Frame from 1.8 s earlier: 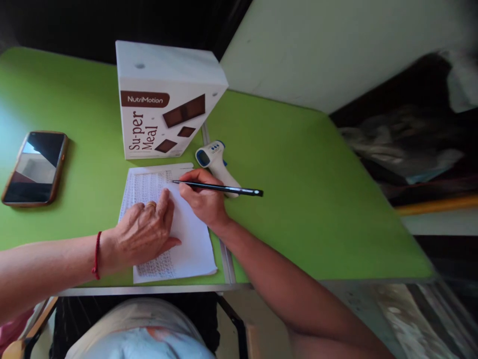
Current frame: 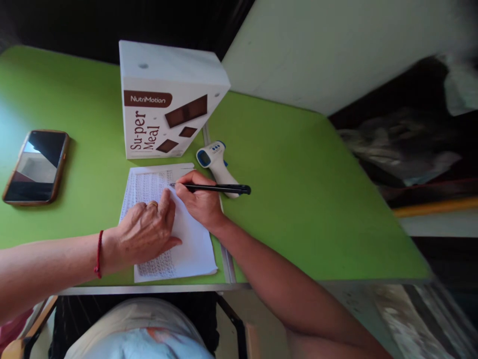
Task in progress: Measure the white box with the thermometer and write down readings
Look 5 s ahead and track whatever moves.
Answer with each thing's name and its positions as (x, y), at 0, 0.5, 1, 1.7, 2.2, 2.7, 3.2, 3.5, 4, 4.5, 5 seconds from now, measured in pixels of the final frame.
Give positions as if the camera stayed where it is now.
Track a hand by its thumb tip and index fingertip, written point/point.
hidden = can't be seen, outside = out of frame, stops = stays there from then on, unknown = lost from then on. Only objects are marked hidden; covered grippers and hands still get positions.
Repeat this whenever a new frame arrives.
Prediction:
white Super Meal box: (168, 107) (168, 107) (168, 107) (168, 107) (168, 107) (168, 107) (168, 107) (168, 107) (168, 107) (159, 110) (159, 98)
white and blue infrared thermometer: (217, 167) (217, 167) (217, 167) (217, 167) (217, 167) (217, 167) (217, 167) (217, 167) (217, 167) (217, 167) (223, 153)
black pen: (211, 187) (213, 186) (213, 186) (215, 185) (215, 185) (215, 185) (213, 185) (213, 185) (211, 194) (188, 194) (188, 194)
left hand: (173, 238)/(169, 201) (172, 237)/(169, 202) (172, 237)/(169, 202) (171, 237)/(169, 202) (171, 237)/(169, 202) (170, 237)/(169, 202) (171, 238)/(170, 201) (171, 237)/(169, 200) (168, 193)/(163, 195) (143, 155)/(129, 120) (138, 133)/(133, 130)
right hand: (177, 183)/(178, 189) (178, 183)/(179, 188) (179, 182)/(180, 187) (181, 183)/(181, 188) (181, 182)/(181, 188) (181, 182)/(182, 188) (179, 182)/(179, 187) (179, 182)/(179, 187) (193, 172)/(183, 169) (194, 172)/(177, 168) (203, 161)/(212, 162)

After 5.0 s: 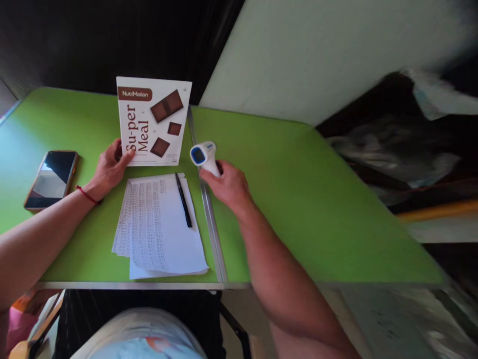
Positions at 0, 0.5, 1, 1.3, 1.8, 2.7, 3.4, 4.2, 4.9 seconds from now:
white Super Meal box: (153, 123) (164, 130) (166, 127) (166, 128) (162, 130) stops
white and blue infrared thermometer: (209, 164) (179, 183) (173, 183) (173, 182) (172, 182) (172, 181) (172, 180) (172, 180) (182, 175)
left hand: (137, 150)/(134, 148) (139, 153)/(140, 159) (145, 159)/(145, 154) (147, 162)/(145, 155) (145, 163)/(144, 155) (145, 165)/(140, 154) (144, 166)/(140, 154) (144, 166)/(140, 155) (142, 164)/(134, 145)
right hand: (197, 172)/(205, 172) (172, 180)/(170, 186) (169, 178)/(168, 186) (168, 178)/(165, 184) (167, 180)/(164, 185) (165, 181)/(164, 186) (164, 180)/(166, 187) (162, 182)/(166, 190) (173, 180)/(176, 182)

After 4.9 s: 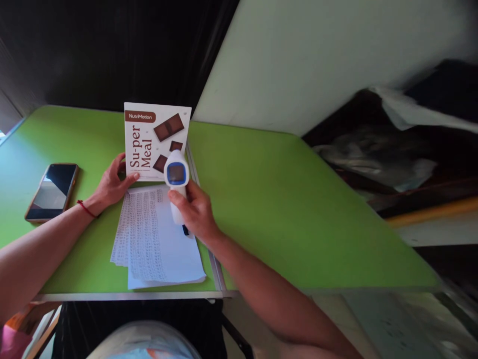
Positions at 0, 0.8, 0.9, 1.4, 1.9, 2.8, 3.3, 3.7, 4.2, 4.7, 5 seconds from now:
white and blue infrared thermometer: (177, 185) (202, 181) (202, 181) (196, 186) stops
black pen: (184, 228) (184, 228) (184, 228) (186, 206) (199, 205) (194, 205) (196, 205) stops
left hand: (141, 175)/(133, 157) (132, 176)/(124, 160) (132, 174)/(124, 159) (165, 219)/(161, 210) (170, 256)/(164, 224) stops
right hand: (170, 189)/(173, 192) (196, 189)/(204, 190) (196, 189)/(207, 185) (182, 197)/(175, 188) (182, 193)/(170, 198) (169, 204)/(173, 207) (170, 204)/(173, 208) (171, 203)/(174, 207) stops

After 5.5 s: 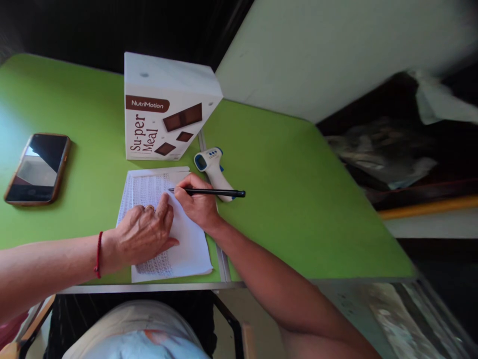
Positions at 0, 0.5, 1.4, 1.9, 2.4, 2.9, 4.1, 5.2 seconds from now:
white and blue infrared thermometer: (214, 172) (214, 172) (214, 172) (214, 172) (214, 172) (213, 164) (188, 169) (181, 172)
black pen: (207, 191) (209, 189) (209, 189) (209, 189) (195, 195) (184, 197) stops
left hand: (171, 240)/(165, 209) (170, 239)/(165, 209) (170, 239)/(166, 210) (170, 239)/(166, 209) (133, 152)/(122, 144) (137, 151)/(124, 120) (132, 136)/(132, 139) (137, 144)/(133, 140)
right hand: (177, 187)/(179, 193) (179, 186)/(181, 193) (178, 186)/(181, 192) (178, 185)/(181, 192) (192, 178)/(175, 176) (203, 175)/(211, 172) (166, 174)/(166, 184) (161, 180)/(167, 186)

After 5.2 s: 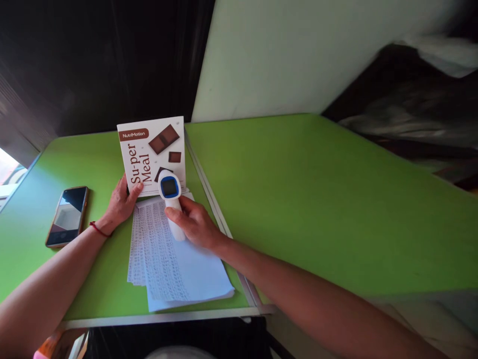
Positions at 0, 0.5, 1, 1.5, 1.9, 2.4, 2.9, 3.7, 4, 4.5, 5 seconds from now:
white and blue infrared thermometer: (173, 202) (206, 178) (204, 184) (201, 193) stops
black pen: (195, 220) (195, 220) (195, 220) (200, 204) (218, 214) stops
left hand: (142, 183)/(141, 179) (142, 185)/(133, 172) (144, 191)/(132, 174) (183, 250)/(175, 233) (193, 275)/(178, 241) stops
right hand: (163, 210)/(173, 214) (200, 190)/(206, 185) (195, 195)/(203, 188) (197, 205)/(184, 197) (189, 202)/(179, 208) (183, 212)/(186, 213) (181, 215)/(183, 219) stops

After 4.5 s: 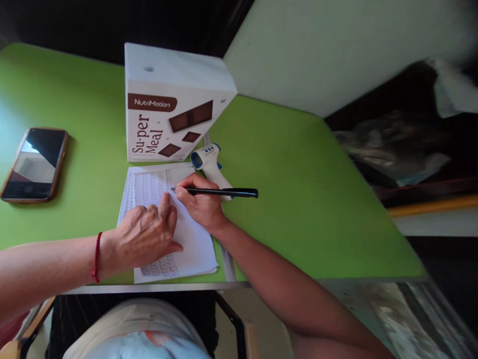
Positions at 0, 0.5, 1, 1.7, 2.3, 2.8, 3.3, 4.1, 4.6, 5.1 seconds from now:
white Super Meal box: (173, 109) (173, 109) (173, 109) (173, 109) (173, 109) (173, 109) (164, 111) stops
white and blue infrared thermometer: (211, 169) (211, 169) (211, 169) (211, 169) (211, 169) (211, 169) (209, 163) (195, 175) (189, 176) (186, 178)
black pen: (215, 191) (215, 191) (218, 189) (219, 189) (216, 190) (210, 201) (191, 224) stops
left hand: (174, 246)/(168, 210) (174, 245)/(167, 212) (175, 245)/(166, 211) (175, 245)/(168, 210) (173, 244)/(168, 211) (167, 197)/(159, 195) (146, 157)/(131, 123) (137, 141)/(135, 140) (138, 142)/(136, 134) (141, 148)/(136, 137)
right hand: (176, 187)/(179, 192) (177, 186)/(180, 192) (180, 186)/(183, 191) (182, 186)/(185, 190) (180, 185)/(182, 190) (192, 178)/(182, 180) (198, 178)/(210, 173) (181, 172)/(176, 185) (174, 174)/(173, 188) (166, 184)/(166, 183)

